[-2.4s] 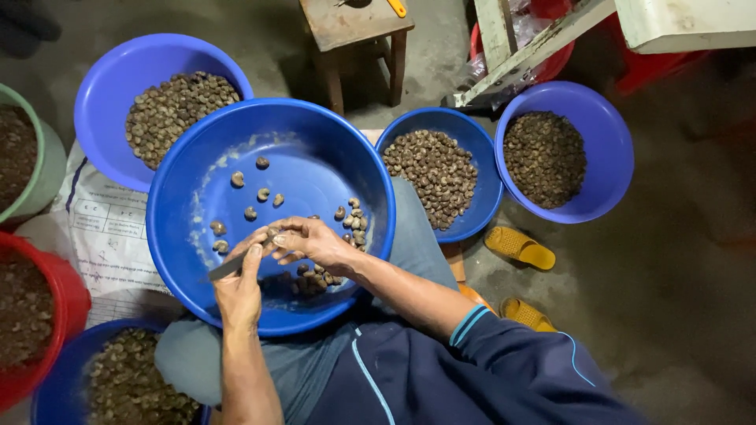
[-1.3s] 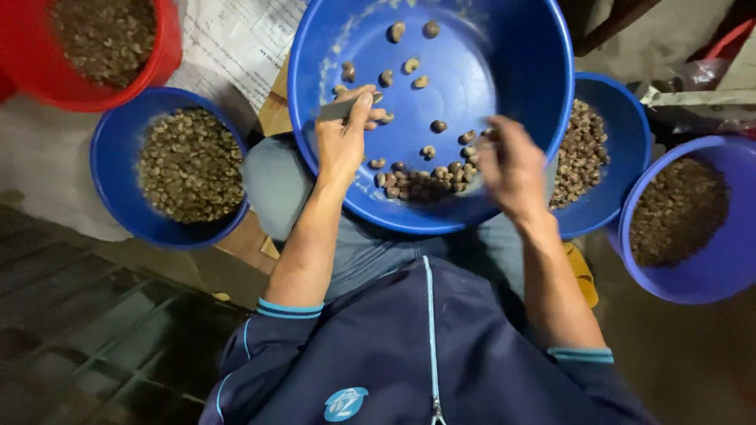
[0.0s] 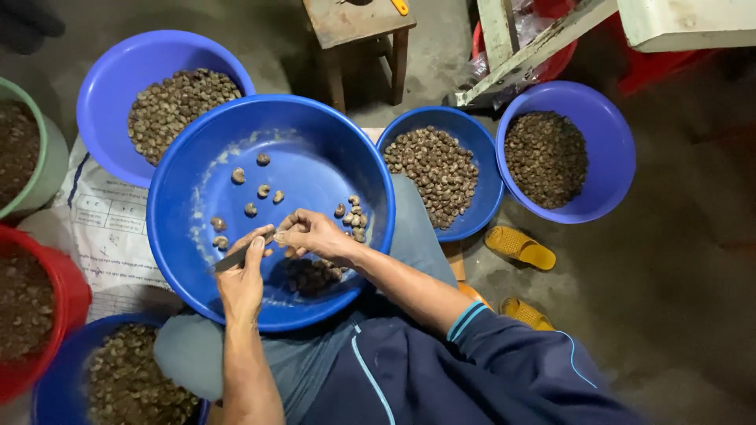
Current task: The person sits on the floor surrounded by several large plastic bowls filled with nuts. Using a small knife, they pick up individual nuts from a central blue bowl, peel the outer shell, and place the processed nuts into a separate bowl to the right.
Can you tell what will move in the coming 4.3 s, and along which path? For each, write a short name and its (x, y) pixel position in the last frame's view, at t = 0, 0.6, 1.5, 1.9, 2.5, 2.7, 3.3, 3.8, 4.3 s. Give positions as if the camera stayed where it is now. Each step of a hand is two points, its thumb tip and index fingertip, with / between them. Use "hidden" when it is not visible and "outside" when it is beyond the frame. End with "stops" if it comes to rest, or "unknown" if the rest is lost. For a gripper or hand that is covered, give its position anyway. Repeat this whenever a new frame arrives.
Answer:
small dark knife: (239, 256) (235, 259) (235, 263) (235, 262) (235, 262) (236, 262) (230, 256) (213, 259) (209, 260)
cashew nut: (279, 236) (277, 234) (275, 238) (276, 237) (279, 236) (280, 235) (303, 211) hidden hidden
left hand: (259, 239)/(264, 233) (255, 240)/(259, 232) (258, 243)/(263, 233) (256, 244)/(262, 232) (258, 243)/(263, 233) (258, 245)/(263, 235) (249, 237)/(256, 233) (225, 242)/(230, 234) (222, 243)/(224, 234)
right hand: (281, 236)/(282, 227) (280, 236)/(276, 224) (279, 240)/(278, 229) (279, 243)/(279, 232) (280, 242)/(280, 228) (281, 244)/(281, 228) (303, 218)/(302, 206) (404, 169)/(404, 157) (284, 275)/(277, 263)

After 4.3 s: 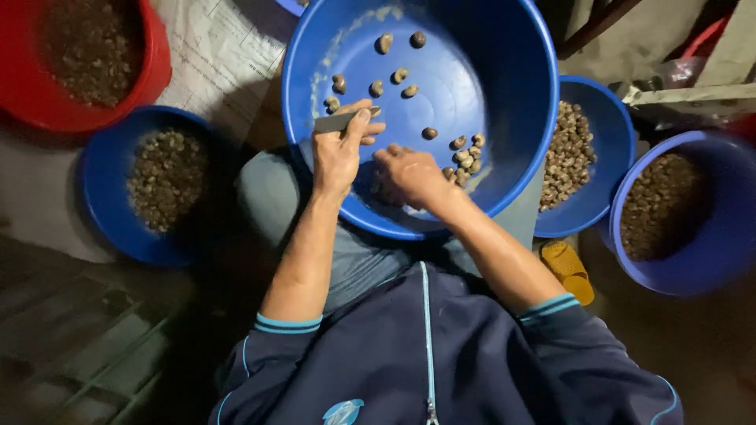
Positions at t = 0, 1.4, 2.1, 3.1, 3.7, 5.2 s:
small dark knife: (341, 122) (379, 143) (373, 144) (369, 137) (371, 140) (353, 121)
left hand: (365, 114)/(368, 105) (411, 140)/(418, 130) (403, 139)/(410, 129) (397, 134)/(407, 125) (401, 137)/(409, 127) (379, 116)/(384, 109)
right hand: (382, 177)/(381, 161) (430, 137)/(424, 125) (431, 141)/(427, 129) (437, 146)/(431, 118) (437, 146)/(430, 119) (391, 159)/(381, 143)

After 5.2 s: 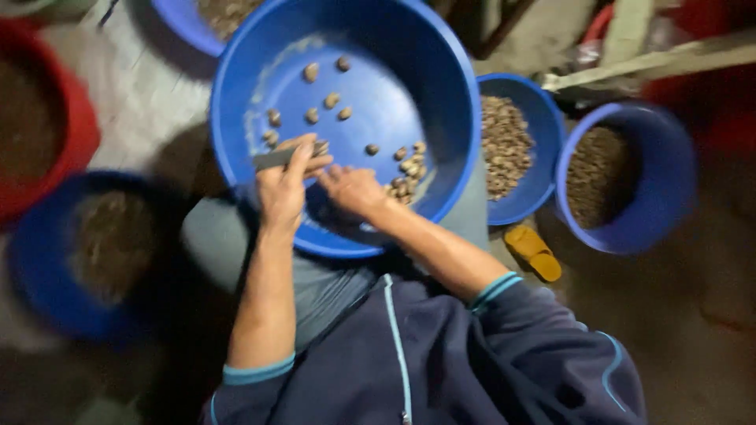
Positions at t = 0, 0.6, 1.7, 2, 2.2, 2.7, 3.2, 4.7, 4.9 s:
small dark knife: (283, 157) (303, 169) (302, 172) (301, 171) (301, 173) (303, 172) (302, 172) (273, 157) (275, 159)
left hand: (307, 147)/(311, 140) (332, 160)/(339, 149) (331, 161)/(337, 151) (328, 159)/(336, 148) (332, 162)/(337, 151) (331, 162)/(339, 151) (331, 162)/(337, 150) (294, 148)/(299, 137) (299, 148)/(303, 141)
right hand: (335, 184)/(322, 171) (355, 159)/(348, 153) (356, 160)/(358, 145) (353, 165)/(357, 152) (354, 165)/(358, 153) (355, 164)/(356, 153) (356, 168)/(358, 159) (355, 204)/(346, 181) (321, 221)/(313, 211)

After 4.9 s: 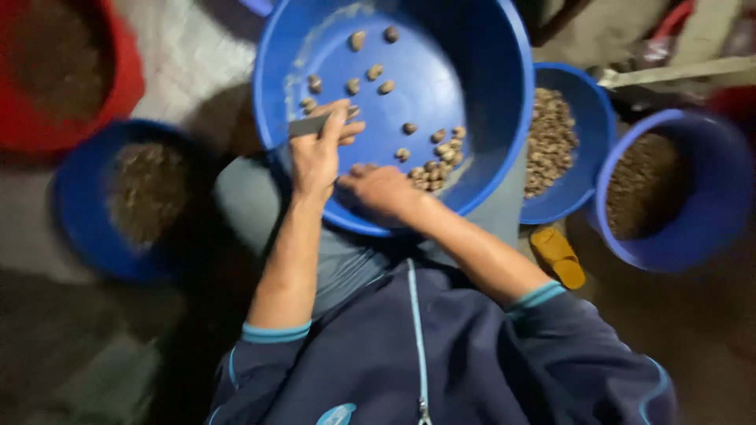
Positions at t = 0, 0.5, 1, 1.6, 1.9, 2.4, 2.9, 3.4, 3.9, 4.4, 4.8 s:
small dark knife: (315, 124) (334, 132) (355, 144) (351, 146) (348, 144) (347, 142) (345, 144) (327, 129) (325, 122) (341, 130) (350, 144)
cashew nut: hidden (378, 159) (398, 136) (403, 134) (400, 136) (400, 136) (408, 136) hidden hidden hidden hidden
left hand: (341, 115)/(345, 107) (358, 123)/(364, 115) (387, 137)/(394, 127) (381, 138)/(389, 126) (379, 135)/(387, 124) (379, 136)/(386, 127) (379, 136)/(384, 129) (356, 119)/(356, 116) (349, 115)/(356, 108) (369, 126)/(374, 120) (384, 137)/(389, 130)
right hand: (351, 193)/(345, 182) (381, 169)/(385, 157) (404, 138)/(401, 128) (409, 139)/(403, 123) (406, 141)/(400, 125) (406, 141)/(401, 123) (413, 143)/(408, 127) (577, 145)/(585, 138) (410, 170)/(404, 145) (387, 191)/(381, 189) (395, 157)/(398, 133)

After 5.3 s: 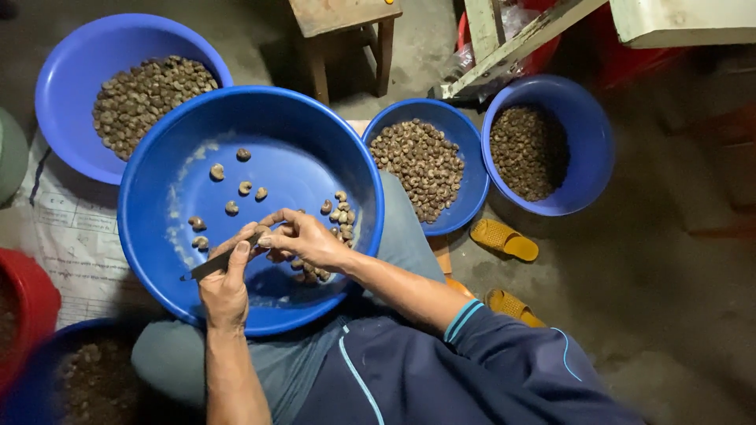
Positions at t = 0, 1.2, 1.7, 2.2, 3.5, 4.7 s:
small dark knife: (219, 262) (219, 264) (216, 264) (213, 264) (216, 263) (203, 255)
left hand: (242, 244)/(245, 231) (244, 246)/(247, 233) (245, 246)/(248, 233) (241, 245)/(243, 231) (244, 245)/(247, 231) (221, 239)/(225, 230)
right hand: (266, 240)/(265, 223) (263, 242)/(260, 221) (265, 243)/(260, 222) (266, 242)/(261, 222) (268, 245)/(264, 226) (289, 246)/(285, 245)

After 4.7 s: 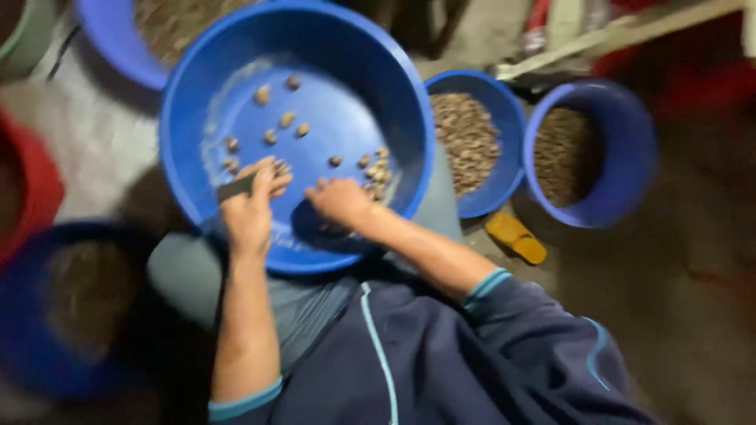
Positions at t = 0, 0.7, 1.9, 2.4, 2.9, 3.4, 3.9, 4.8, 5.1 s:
small dark knife: (244, 184) (253, 185) (260, 191) stops
cashew nut: hidden (312, 185) (307, 169) stops
left hand: (266, 172)/(271, 164) (276, 174)/(279, 167) (288, 179)/(292, 169) stops
right hand: (321, 197)/(317, 195) (312, 187)/(316, 184) (313, 172)/(310, 158) stops

